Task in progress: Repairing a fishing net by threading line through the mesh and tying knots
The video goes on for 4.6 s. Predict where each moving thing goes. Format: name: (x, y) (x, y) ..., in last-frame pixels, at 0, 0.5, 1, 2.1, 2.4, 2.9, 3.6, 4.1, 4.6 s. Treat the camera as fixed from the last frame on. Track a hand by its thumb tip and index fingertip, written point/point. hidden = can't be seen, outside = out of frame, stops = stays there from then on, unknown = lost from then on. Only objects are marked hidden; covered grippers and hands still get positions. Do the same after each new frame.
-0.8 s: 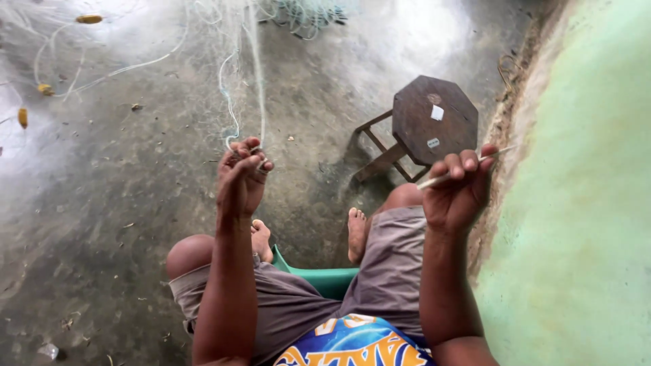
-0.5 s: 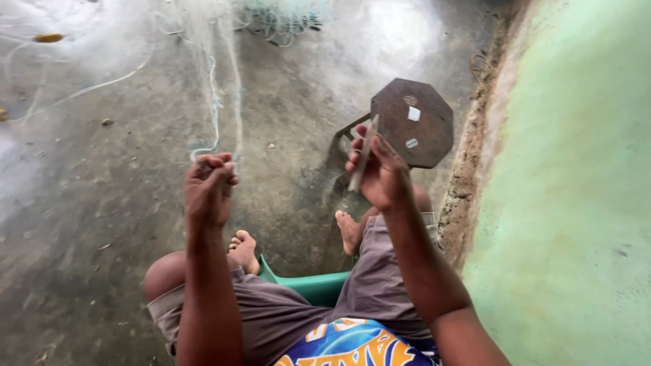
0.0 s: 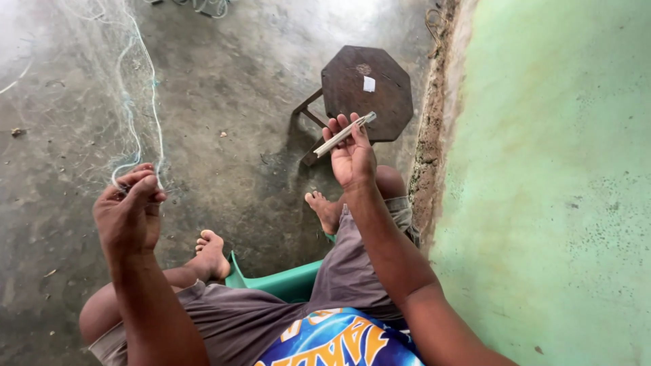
pale netting needle: (344, 134) (337, 134) (322, 136) (228, 149) (264, 111) (182, 192) (109, 206) (115, 204) (131, 212)
translucent fishing net with blue rope: (127, 91) (136, 77) (44, 85) (27, 95) (38, 105) (65, 128) (50, 109) (48, 115) (54, 120)
left hand: (155, 177)/(150, 179) (137, 188)/(131, 183) (88, 212)/(82, 205) (87, 207)/(71, 213) (97, 219)/(88, 222) (143, 224)/(123, 224) (154, 214)/(131, 213) (160, 215)/(136, 211) (163, 216)/(139, 210)
right hand: (355, 126)/(353, 116) (348, 122)/(343, 113) (330, 132)/(308, 142) (218, 159)/(215, 168) (254, 115)/(239, 124) (193, 193)/(187, 181) (118, 190)/(106, 192) (123, 192)/(113, 194) (143, 212)/(137, 209)

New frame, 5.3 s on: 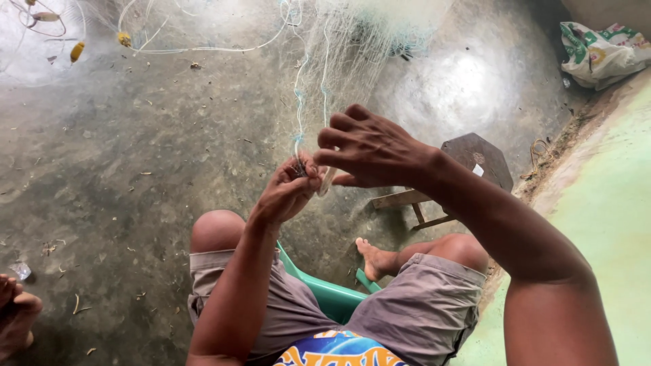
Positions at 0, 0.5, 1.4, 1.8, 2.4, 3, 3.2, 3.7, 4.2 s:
pale netting needle: (328, 179) (358, 148) (343, 185) (339, 187) (413, 239) (347, 183) (345, 180) (349, 183) (341, 174)
translucent fishing net with blue rope: (320, 76) (316, 78) (318, 80) (325, 83) (322, 82) (330, 83) (329, 85) (334, 85) (336, 84)
left hand: (319, 183)/(311, 174) (311, 170)/(304, 164) (307, 168)/(299, 162) (311, 169)/(302, 163) (318, 166)/(307, 160) (321, 166)/(309, 161) (323, 168)/(312, 163) stops
right hand: (333, 180)/(327, 162) (367, 151)/(373, 142) (347, 199)/(345, 184) (343, 199)/(341, 189) (420, 244)/(399, 239) (340, 189)/(346, 178) (337, 187)/(346, 178) (340, 187)/(349, 178) (335, 174)/(346, 169)

